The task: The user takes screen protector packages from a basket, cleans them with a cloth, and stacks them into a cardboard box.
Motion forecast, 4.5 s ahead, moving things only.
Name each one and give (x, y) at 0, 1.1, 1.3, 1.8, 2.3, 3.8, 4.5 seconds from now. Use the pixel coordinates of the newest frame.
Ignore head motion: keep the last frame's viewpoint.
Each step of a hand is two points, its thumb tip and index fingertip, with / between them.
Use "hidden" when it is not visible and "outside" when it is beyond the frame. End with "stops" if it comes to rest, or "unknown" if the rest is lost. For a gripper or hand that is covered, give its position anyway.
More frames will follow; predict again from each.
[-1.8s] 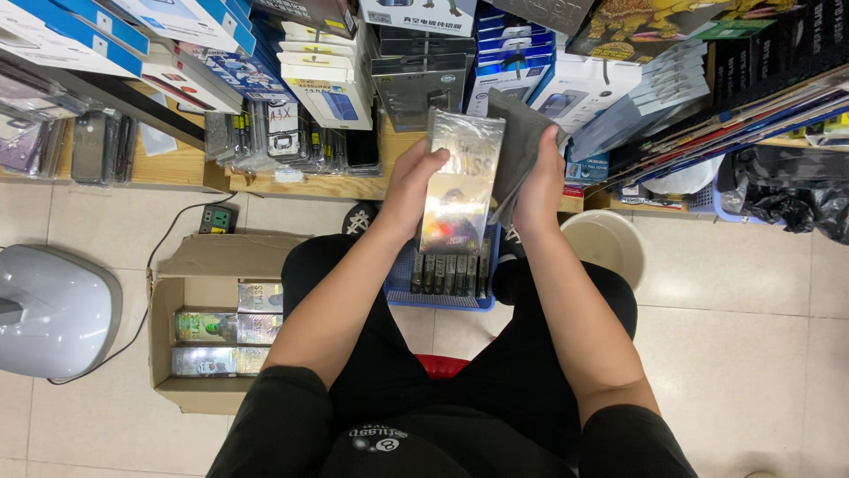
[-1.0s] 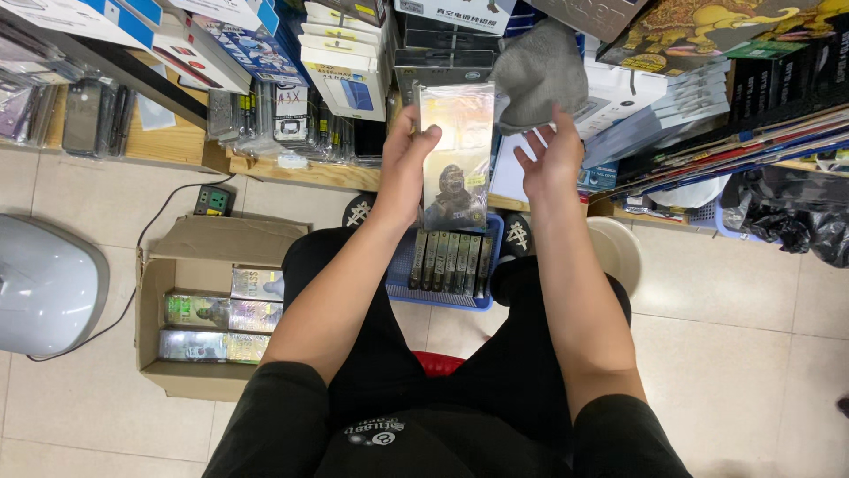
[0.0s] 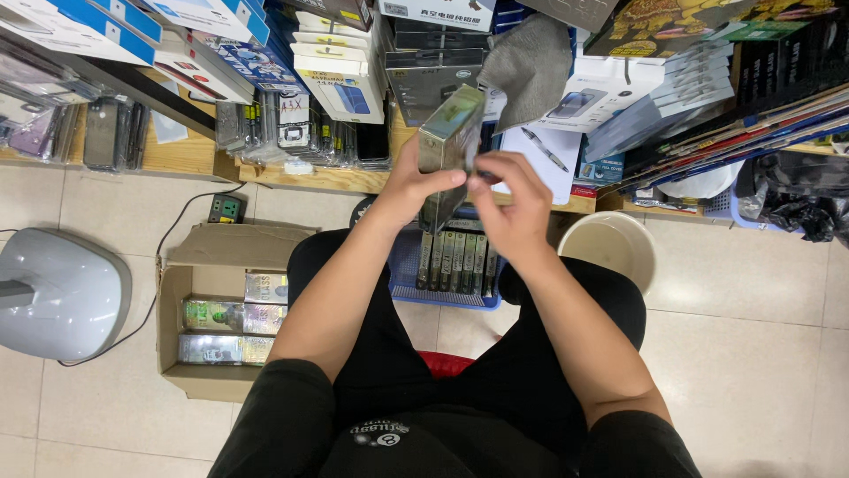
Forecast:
glossy printed screen protector box: (450, 157) (458, 211) (458, 214) (476, 203) (482, 177) (479, 143) (499, 156)
left hand: (465, 183)/(460, 128) (456, 236)/(453, 227) (453, 238)/(455, 230) (456, 226)/(501, 184) (462, 214)/(499, 142) (483, 189)/(454, 98) (483, 175)/(483, 133)
right hand: (477, 179)/(474, 167) (506, 219)/(492, 187) (506, 211)/(491, 198) (498, 217)/(496, 191) (519, 192)/(529, 202) (478, 193)/(491, 187) (497, 175)/(506, 177)

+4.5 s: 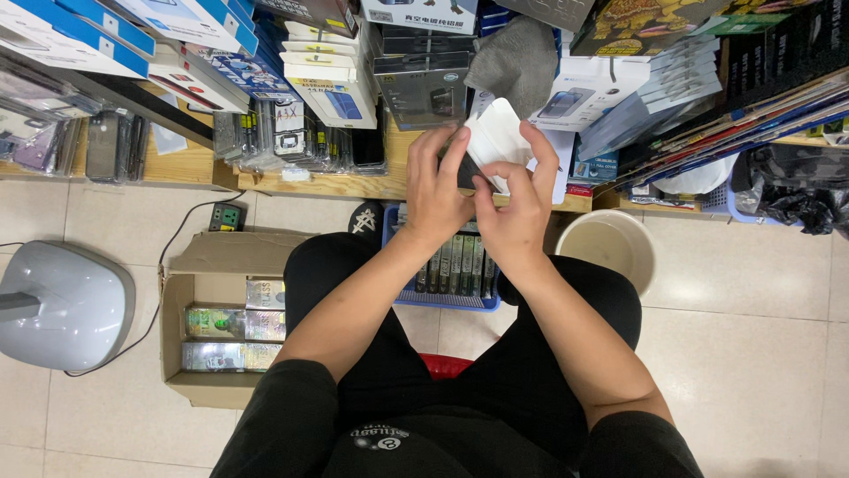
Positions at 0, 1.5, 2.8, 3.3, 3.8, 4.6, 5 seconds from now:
glossy printed screen protector box: (486, 157) (481, 159) (481, 160) (480, 158) (489, 151) (437, 131) (420, 130)
left hand: (473, 177)/(468, 135) (472, 185)/(479, 149) (470, 187)/(469, 159) (473, 186)/(478, 156) (493, 198)/(461, 109) (436, 151)/(355, 98) (438, 171)/(339, 95)
right hand: (484, 175)/(492, 178) (482, 181)/(481, 170) (479, 178)/(490, 159) (479, 182)/(487, 173) (506, 162)/(511, 156) (500, 158)/(482, 145) (487, 153)/(463, 159)

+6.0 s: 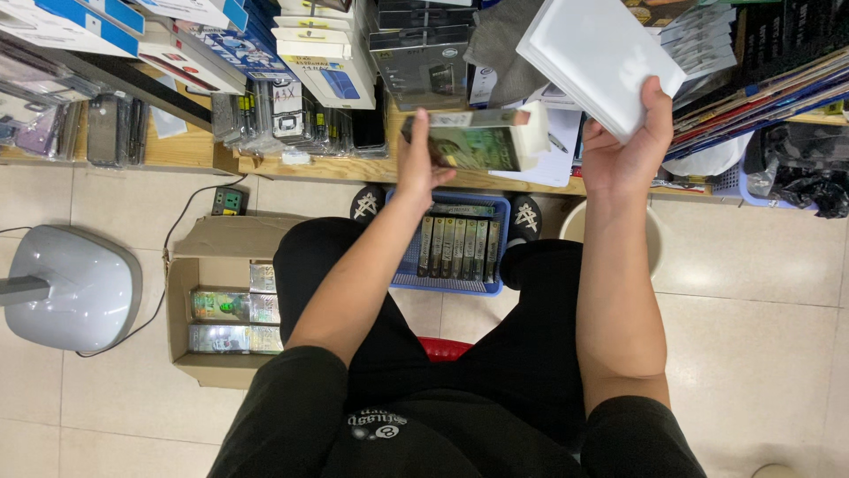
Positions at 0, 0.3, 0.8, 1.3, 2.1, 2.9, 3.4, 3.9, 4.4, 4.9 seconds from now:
glossy printed screen protector box: (471, 141) (438, 175) (408, 155) (399, 140) stops
stack of white sleeves: (600, 58) (591, 65) (572, 74) (558, 78) (497, 118) (485, 134) (455, 152) (444, 157) stops
left hand: (423, 119)/(431, 133) (390, 187)/(401, 217) (379, 186)/(404, 198) (412, 184)/(416, 177) (487, 175)/(475, 93) (477, 145)/(475, 145) (493, 180)/(462, 140) (509, 247)/(502, 228) (484, 261)/(488, 241) (504, 275)/(535, 279)
right hand: (651, 88)/(641, 74) (641, 90)/(630, 79) (618, 79)/(612, 70) (604, 86)/(603, 73) (525, 123)/(522, 110) (486, 138)/(489, 129) (456, 157)/(467, 154) (431, 141)/(455, 142) (429, 166)/(462, 154) (440, 170)/(453, 167)

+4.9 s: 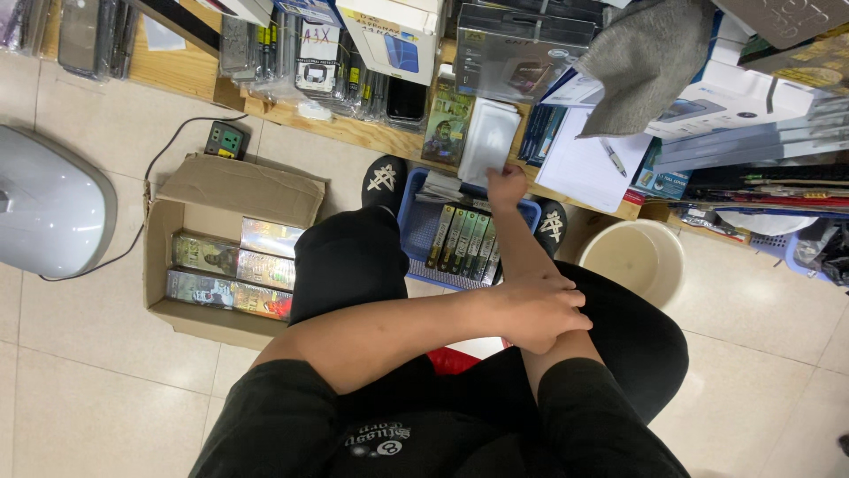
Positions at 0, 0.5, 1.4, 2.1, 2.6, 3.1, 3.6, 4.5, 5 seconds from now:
single white sleeve: (488, 143) (490, 152) (547, 119) (517, 183) (546, 197) (534, 201) (582, 311) (560, 291) (549, 263)
black screen protector with gorilla logo: hidden hidden hidden hidden (573, 121) (563, 105) (650, 232) (585, 252) (567, 252)
left hand: (551, 326)/(581, 334) (594, 337)/(599, 355) (625, 357)/(661, 361) (513, 158)/(584, 148) (534, 181)/(598, 215) (512, 147)/(589, 186) (604, 265)/(645, 295) (569, 218)/(633, 280) (567, 191)/(620, 234)
right hand: (485, 166)/(500, 166) (490, 169)/(504, 166) (561, 174)/(564, 166) (519, 227)/(513, 222) (516, 237)/(510, 235) (532, 238)/(526, 235) (706, 283)/(627, 177) (681, 202)/(611, 160) (677, 221)/(629, 153)

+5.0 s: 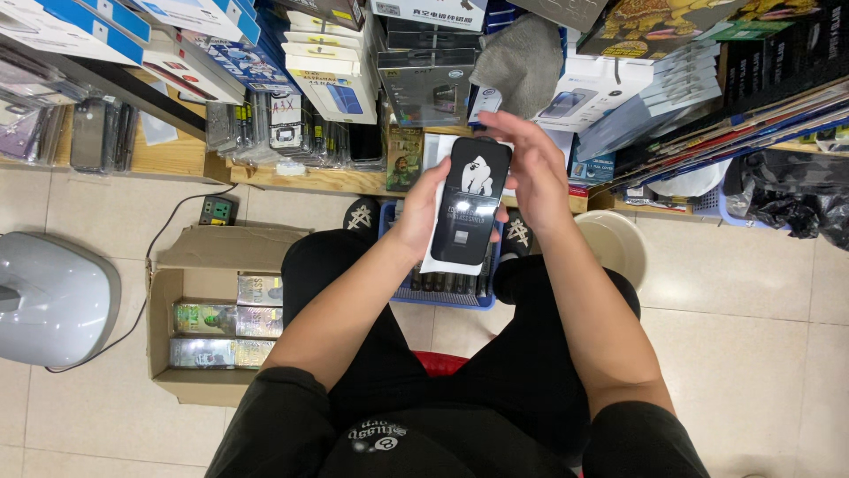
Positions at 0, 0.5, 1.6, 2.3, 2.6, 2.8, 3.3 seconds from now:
single white sleeve: (459, 212) (444, 198) (437, 193) (406, 170) (419, 174) (426, 183) (444, 207)
black screen protector with gorilla logo: (470, 200) (459, 189) (454, 187) (421, 156) (431, 160) (439, 172) (463, 203)
left hand: (453, 152)/(506, 180) (440, 150)/(474, 162) (429, 148)/(459, 150) (386, 109)/(460, 118) (396, 116)/(467, 131) (419, 116)/(472, 136) (466, 159)/(498, 171)
right hand: (536, 157)/(500, 124) (470, 200)/(469, 136) (464, 208)/(450, 156) (410, 277)/(388, 232) (416, 280)/(392, 240) (423, 263)/(401, 221) (478, 204)/(465, 147)

